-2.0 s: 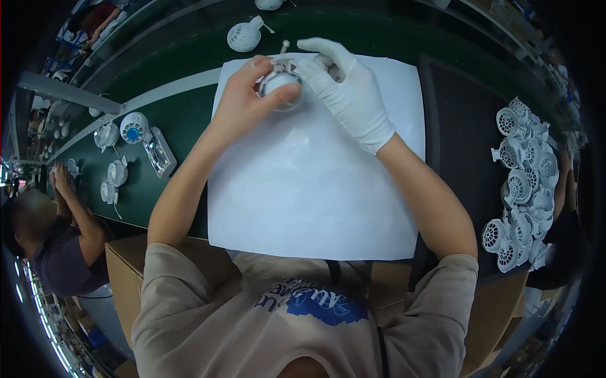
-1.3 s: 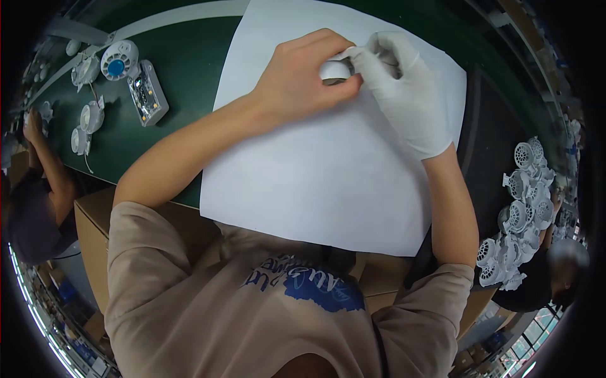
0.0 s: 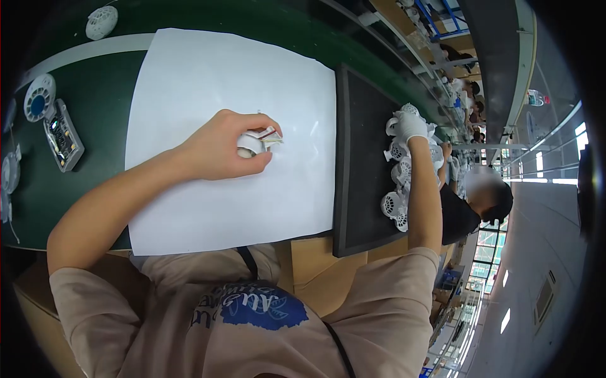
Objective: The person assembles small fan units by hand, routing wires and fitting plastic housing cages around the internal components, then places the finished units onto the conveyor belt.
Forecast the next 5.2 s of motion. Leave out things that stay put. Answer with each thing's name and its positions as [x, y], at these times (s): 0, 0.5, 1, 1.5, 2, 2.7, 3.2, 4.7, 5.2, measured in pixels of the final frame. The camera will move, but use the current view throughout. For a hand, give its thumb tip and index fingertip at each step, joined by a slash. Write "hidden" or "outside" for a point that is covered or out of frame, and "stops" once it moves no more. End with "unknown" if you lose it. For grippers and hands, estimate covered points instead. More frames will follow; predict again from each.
white fan housing with wires: [254, 144] [206, 73] [199, 60] [226, 79] [228, 85] [221, 91] [220, 93] [241, 115] [241, 119]
white fan grille cover: [400, 125] [226, 113] [228, 105] [232, 97] [228, 99] [217, 100] [216, 102] [238, 120] [222, 65]
left hand: [264, 158]/[274, 139] [226, 59]/[219, 50] [213, 44]/[207, 35] [213, 53]/[238, 58] [234, 68]/[244, 62] [204, 42]/[230, 81] [208, 48]/[225, 79] [241, 92]/[263, 71] [245, 79]/[242, 102]
right hand: [394, 125]/[396, 118] [220, 139]/[222, 98] [220, 134]/[214, 107] [220, 111]/[224, 79] [233, 93]/[243, 77] [234, 98]/[239, 115] [233, 97]/[234, 106] [248, 81]/[238, 95] [234, 117]/[243, 124]

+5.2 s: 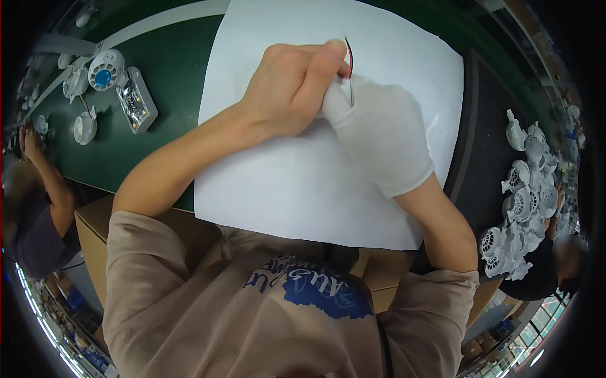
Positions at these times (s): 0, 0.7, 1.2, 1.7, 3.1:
white fan housing with wires: [324, 102] outside outside hidden hidden
white fan grille cover: [289, 29] outside outside hidden hidden
left hand: [334, 48]/[338, 77] [305, 17]/outside outside unknown
right hand: [324, 96]/[340, 104] [327, 79]/[332, 84] [325, 81]/[325, 80] [328, 79]/[327, 80] [325, 91]/[323, 94]

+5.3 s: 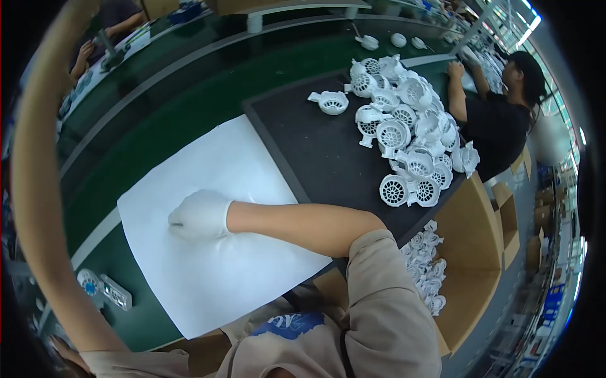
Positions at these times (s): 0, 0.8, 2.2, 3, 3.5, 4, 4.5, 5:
handful of white grille covers: hidden hidden [404, 263] [482, 194] [332, 133] [334, 143] stops

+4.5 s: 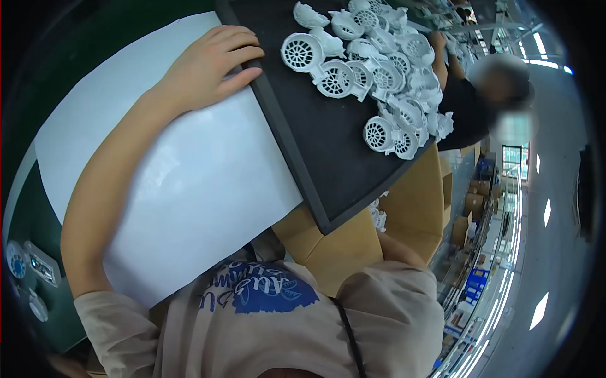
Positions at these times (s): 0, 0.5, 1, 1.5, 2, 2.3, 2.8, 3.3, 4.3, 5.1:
white fan housing with wires: outside outside outside outside [174, 7] [167, 5] [154, 21] [194, 81] [117, 136] [101, 123]
handful of white grille covers: hidden hidden hidden hidden hidden [371, 196] [371, 189] [452, 182] [223, 63] [223, 63]
left hand: [253, 70]/[255, 52] [251, 69]/[254, 50] [228, 33]/[229, 15] outside [184, 2]/outside [186, 8]/outside [172, 9]/[152, 4] [209, 56]/[215, 52] [78, 127]/[99, 127] [105, 124]/[89, 114]
right hand: [349, 252]/[348, 245] [353, 242]/[352, 236] [338, 186]/[335, 179] [362, 141]/[358, 133] [361, 145]/[356, 138] [363, 191]/[362, 186] [350, 185]/[346, 177] [472, 179]/[458, 168] [90, 109]/[104, 103] [79, 87]/[87, 103]

